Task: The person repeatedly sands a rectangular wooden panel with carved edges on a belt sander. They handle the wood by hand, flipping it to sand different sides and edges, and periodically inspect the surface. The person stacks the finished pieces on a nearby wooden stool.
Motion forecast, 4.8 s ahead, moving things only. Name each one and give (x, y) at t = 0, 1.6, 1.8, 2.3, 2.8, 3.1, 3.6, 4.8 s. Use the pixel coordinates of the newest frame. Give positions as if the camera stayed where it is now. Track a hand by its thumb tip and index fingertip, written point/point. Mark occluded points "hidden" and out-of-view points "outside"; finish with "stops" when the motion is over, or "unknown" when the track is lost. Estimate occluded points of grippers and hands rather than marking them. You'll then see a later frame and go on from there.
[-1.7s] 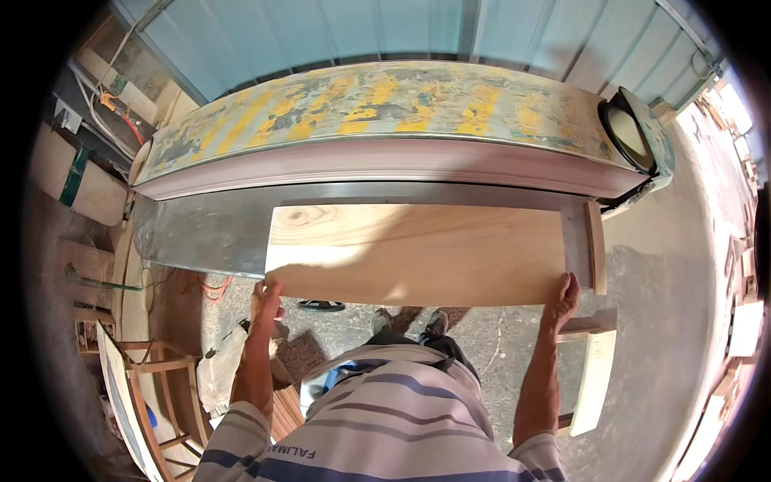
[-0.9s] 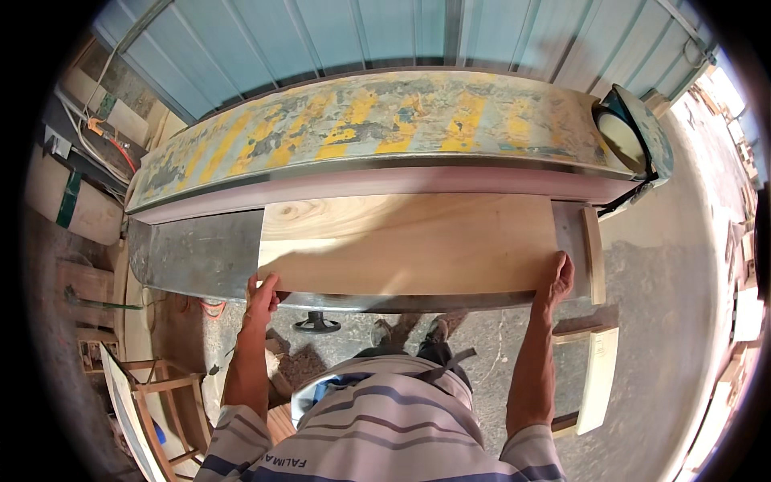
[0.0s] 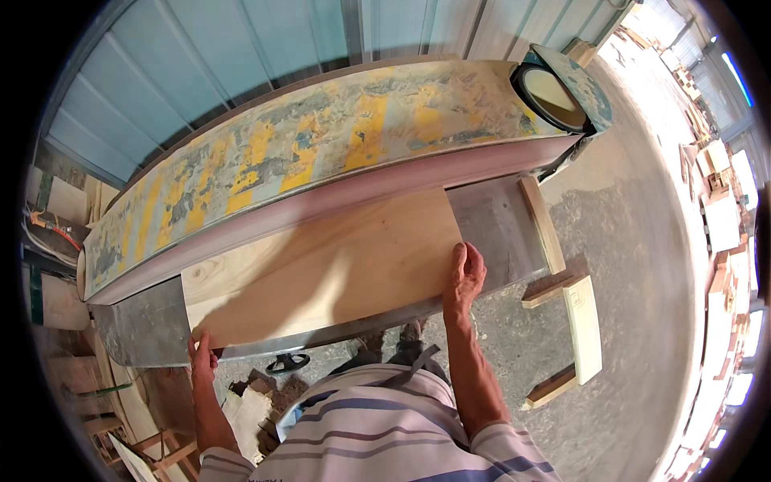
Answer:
carved rectangular wooden panel: (325, 271) (344, 261) (354, 252) (366, 250) (377, 248) (360, 246) (356, 288) (352, 287)
left hand: (205, 332)/(199, 333) (219, 339)/(214, 338) (221, 333)/(216, 331) (222, 329)/(222, 333) (228, 331)/(229, 334) (221, 319)/(222, 323) (209, 358)/(212, 360) (174, 331)/(180, 316)
right hand: (462, 248)/(467, 248) (488, 237)/(486, 236) (493, 235)/(492, 237) (495, 235)/(497, 236) (504, 231)/(503, 234) (486, 234)/(484, 237) (466, 284)/(470, 279) (531, 247)/(507, 232)

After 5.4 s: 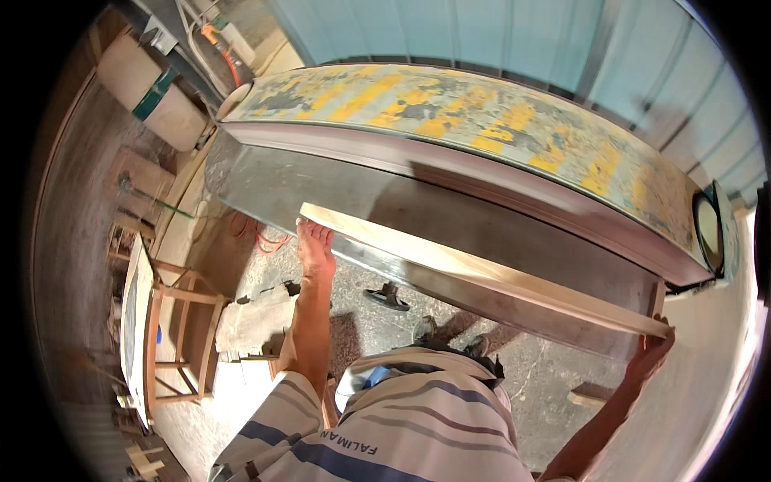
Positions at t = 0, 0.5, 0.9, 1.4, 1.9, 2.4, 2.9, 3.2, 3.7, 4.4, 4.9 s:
carved rectangular wooden panel: (482, 275) (499, 278) (500, 277) (514, 274) (499, 284) (500, 276) (524, 269) (549, 271) (493, 263) (501, 271) (506, 256)
left hand: (296, 220)/(314, 213) (311, 208)/(308, 202) (299, 213)/(305, 199) (334, 223)/(328, 207) (331, 217)/(322, 214) (340, 210)/(332, 205) (407, 190)/(399, 181) (445, 188)/(437, 177) (374, 194)/(367, 185) (352, 256)/(344, 250) (361, 236)/(349, 233)
right hand: (672, 331)/(664, 317) (677, 338)/(663, 317) (652, 338)/(646, 320) (615, 326)/(624, 310) (599, 345)/(594, 339) (601, 338)/(599, 335) (591, 325)/(602, 325) (590, 319)/(599, 321) (597, 334)/(591, 328) (617, 334)/(614, 334) (622, 313)/(619, 313)

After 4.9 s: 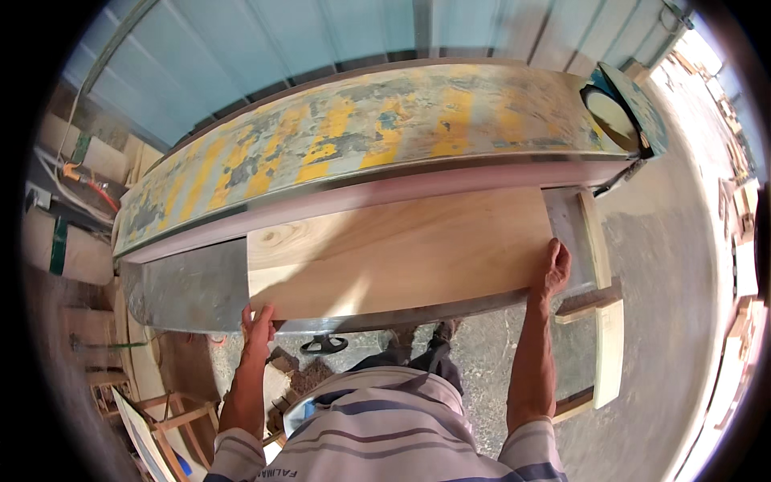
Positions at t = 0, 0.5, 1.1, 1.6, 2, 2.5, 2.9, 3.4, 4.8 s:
carved rectangular wooden panel: (400, 255) (356, 258) (412, 252) (398, 253) (383, 260) (388, 258) (389, 255) (387, 258) (366, 299)
left hand: (267, 306)/(258, 306) (225, 304)/(220, 302) (264, 305)/(254, 301) (258, 308)/(247, 304) (256, 308)/(242, 302) (259, 310)/(249, 307) (254, 309)/(245, 304) (263, 308)/(253, 305) (208, 327)/(221, 321)
right hand: (553, 242)/(551, 242) (485, 254)/(498, 252) (555, 241)/(553, 242) (550, 245)/(543, 244) (548, 243)/(542, 244) (555, 245)/(547, 242) (549, 245)/(543, 244) (562, 241)/(553, 241) (516, 260)/(519, 253)

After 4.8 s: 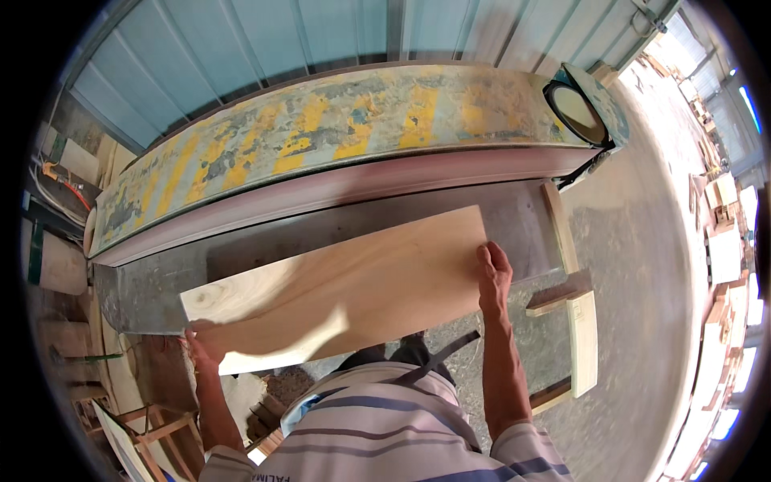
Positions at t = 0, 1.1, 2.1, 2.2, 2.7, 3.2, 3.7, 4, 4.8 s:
carved rectangular wooden panel: (340, 293) (339, 278) (401, 320) (401, 321) (368, 318) (484, 268) (583, 374) (580, 396) (636, 346)
left hand: (183, 328)/(196, 322) (190, 299)/(199, 289) (296, 367)/(302, 356) (296, 367)/(302, 357) (296, 377)/(308, 352) (495, 385)/(475, 320) (550, 393)/(552, 376) (529, 382)/(536, 367) (595, 383)/(595, 366)
right hand: (485, 249)/(488, 244) (570, 220)/(557, 214) (530, 321)/(531, 306) (528, 321)/(531, 306) (520, 357)/(512, 351) (512, 358)/(497, 352) (624, 411)/(623, 391) (622, 425)/(615, 401) (627, 420)/(625, 409)

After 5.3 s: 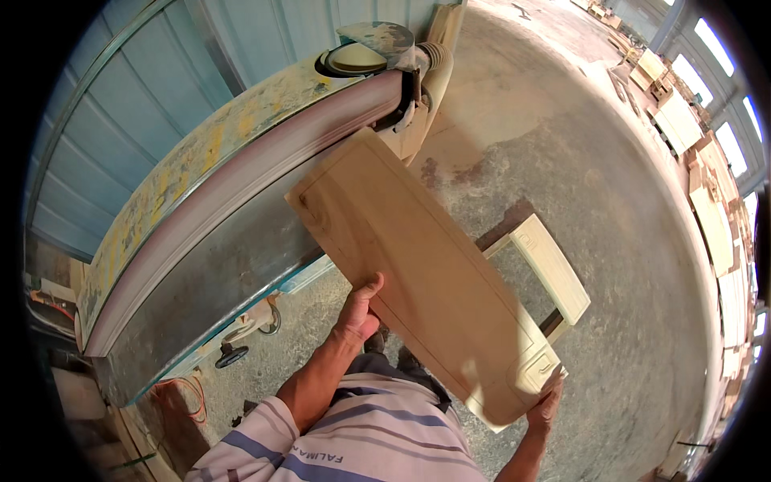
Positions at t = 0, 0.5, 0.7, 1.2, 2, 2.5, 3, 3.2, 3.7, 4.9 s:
carved rectangular wooden panel: (419, 275) (407, 284) (403, 277) (402, 263) (393, 258) (393, 257) (394, 258) (397, 263) stops
left hand: (379, 277)/(385, 265) (360, 257)/(365, 255) (370, 261)/(368, 259) (371, 250)/(369, 258) (362, 244)/(362, 248) (362, 244)/(362, 249) (361, 242)/(361, 247) (366, 250)/(364, 252) (367, 252)/(366, 257) (346, 242)/(359, 244)
right hand: (565, 378)/(552, 361) (527, 361)/(513, 355) (525, 358)/(509, 348) (517, 350)/(505, 337) (511, 342)/(497, 334) (512, 342)/(497, 334) (508, 343)/(496, 333) (511, 348)/(499, 338) (514, 349)/(500, 342) (496, 340)/(480, 339)

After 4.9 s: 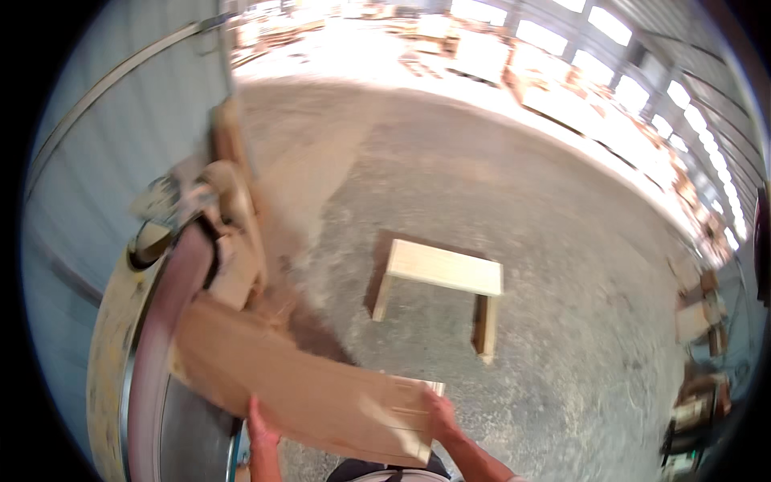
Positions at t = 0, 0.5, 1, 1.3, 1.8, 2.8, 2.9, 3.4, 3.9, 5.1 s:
carved rectangular wooden panel: (301, 392) (304, 388) (318, 383) (301, 346) (378, 343) (393, 403) (397, 400) (391, 398) (319, 360) (321, 398)
left hand: (252, 398)/(265, 390) (246, 389)/(251, 385) (243, 387)/(254, 384) (247, 383)/(256, 361) (362, 396)/(347, 376) (356, 426)/(349, 408) (357, 426)/(350, 407) (352, 423)/(343, 405) (313, 405)/(300, 392) (264, 402)/(266, 396)
right hand: (429, 388)/(417, 394) (413, 387)/(406, 391) (424, 382)/(415, 389) (471, 371)/(454, 380) (484, 340)/(461, 334) (483, 358)/(456, 347) (488, 357)/(461, 346) (447, 393)/(459, 366) (479, 361)/(485, 352) (470, 377)/(452, 377)

